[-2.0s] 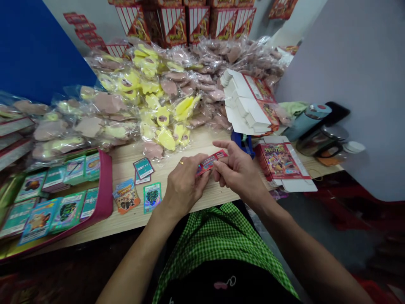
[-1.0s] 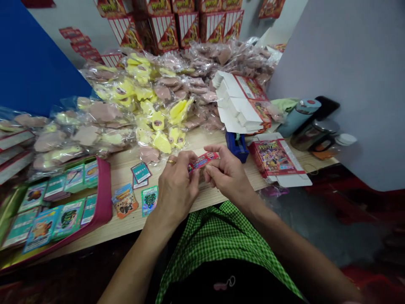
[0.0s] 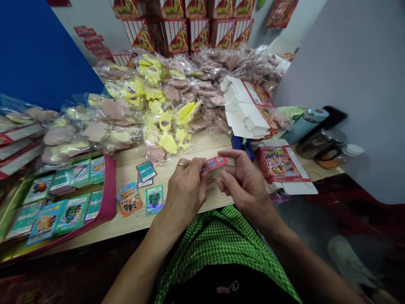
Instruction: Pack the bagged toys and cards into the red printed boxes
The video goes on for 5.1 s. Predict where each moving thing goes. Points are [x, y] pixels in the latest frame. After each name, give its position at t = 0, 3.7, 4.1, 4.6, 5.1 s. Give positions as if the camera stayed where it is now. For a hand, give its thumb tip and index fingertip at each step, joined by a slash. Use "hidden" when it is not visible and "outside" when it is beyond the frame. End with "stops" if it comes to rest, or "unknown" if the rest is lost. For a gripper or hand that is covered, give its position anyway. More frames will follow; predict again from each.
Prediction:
red printed box: [281, 163] [233, 204] [214, 186] [216, 199] [221, 215]
right hand: [220, 172]/[220, 158] [236, 188]/[226, 183] [226, 171]/[216, 176] [220, 187]/[210, 176] [220, 194]/[217, 179]

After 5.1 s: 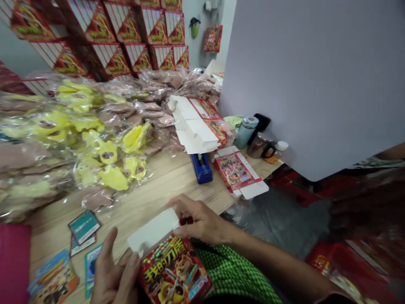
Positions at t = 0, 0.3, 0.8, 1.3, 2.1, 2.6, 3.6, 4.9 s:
red printed box: [172, 269] [165, 281] [161, 292] [157, 296] [157, 299] [136, 216] [144, 209] [131, 211]
left hand: [137, 251]/[125, 232] [141, 265]/[147, 255] [136, 266]/[149, 252] [151, 281]/[147, 259] [146, 292]/[152, 265] [123, 229]/[127, 216] [141, 223]/[146, 213] [119, 205]/[118, 198]
right hand: [171, 237]/[167, 217] [167, 244]/[171, 250] [163, 246]/[170, 252] [166, 255]/[157, 262] [171, 260]/[161, 270] [207, 174]/[205, 171] [167, 215]/[157, 206] [161, 206]/[161, 180]

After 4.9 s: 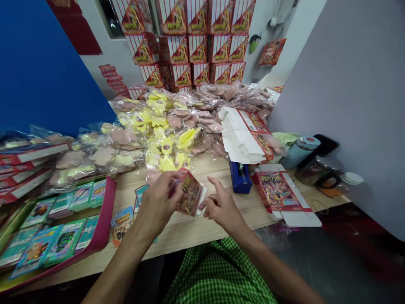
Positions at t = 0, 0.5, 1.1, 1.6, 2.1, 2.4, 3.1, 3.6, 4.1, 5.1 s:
red printed box: [189, 193] [193, 200] [196, 207] [210, 226] [198, 214] [197, 216] [196, 230] [183, 226] [196, 211] [192, 222]
bagged pink toy: hidden hidden hidden [231, 180] [219, 182] [210, 183] [210, 201] hidden hidden hidden
right hand: [205, 198]/[205, 177] [202, 144]/[205, 137] [198, 162]/[196, 148] [232, 174]/[218, 166] [238, 173]/[225, 166] [235, 178]/[216, 167] [222, 195]/[216, 190] [213, 206]/[198, 203] [215, 186]/[218, 181] [155, 235]/[151, 236]

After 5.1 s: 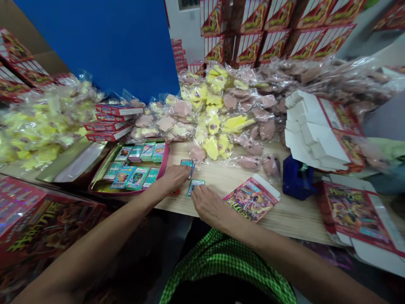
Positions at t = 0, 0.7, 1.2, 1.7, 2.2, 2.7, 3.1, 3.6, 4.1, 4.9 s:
red printed box: [251, 200] [251, 200] [251, 200] [268, 189] [254, 173] [244, 178] [245, 179] [237, 180] [249, 185] [248, 185]
orange and blue card: hidden [176, 164] [236, 168] [282, 171] hidden hidden hidden hidden hidden hidden
left hand: [184, 174]/[187, 175] [172, 159]/[175, 160] [228, 163]/[217, 155] [264, 200]/[255, 168] [265, 184]/[236, 153] [226, 169]/[228, 165] [237, 185]/[235, 178] [235, 187]/[245, 181] [250, 186]/[259, 184] [260, 190]/[270, 188]
right hand: [198, 200]/[193, 200] [201, 202]/[196, 201] [247, 166]/[248, 172] [296, 167]/[291, 165] [268, 174]/[259, 175] [262, 175]/[255, 175] [265, 187]/[258, 182] [265, 188]/[260, 192] [314, 185]/[308, 177] unknown

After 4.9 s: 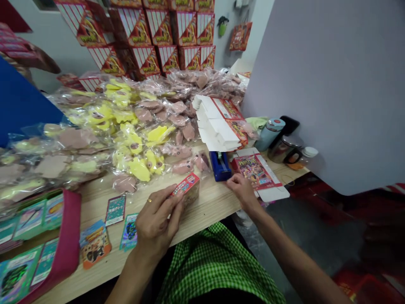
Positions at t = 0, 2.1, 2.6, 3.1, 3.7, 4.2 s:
red printed box: [185, 192] outside outside stops
red printed box: [254, 171] hidden hidden [201, 218] [191, 228] [196, 254]
left hand: [181, 200]/[185, 196] outside [108, 183]/[96, 179] unknown

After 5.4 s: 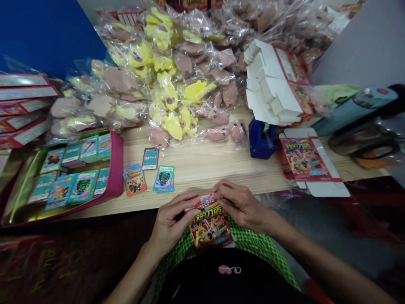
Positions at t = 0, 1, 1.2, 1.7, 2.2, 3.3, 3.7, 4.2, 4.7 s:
red printed box: [209, 224] [220, 158] [222, 157] [220, 157] [224, 153] [215, 179] [220, 171] [223, 171] [240, 165]
bagged pink toy: [238, 133] [238, 133] [238, 133] [238, 133] [238, 133] [237, 130] [235, 152] [254, 160] hidden
left hand: [198, 210]/[202, 202] [209, 168]/[219, 162] [210, 170]/[219, 162] [209, 170]/[216, 159] [222, 148]/[216, 157] [201, 179]/[196, 173] [220, 186]/[215, 150] [226, 197]/[223, 147] [254, 183]/[220, 145]
right hand: [217, 200]/[216, 208] [270, 156]/[272, 164] [267, 161]/[262, 166] [216, 163]/[216, 135] [220, 163]/[229, 133] [232, 146]/[230, 130] [271, 156]/[238, 143] [295, 190]/[256, 166] [272, 140]/[259, 141]

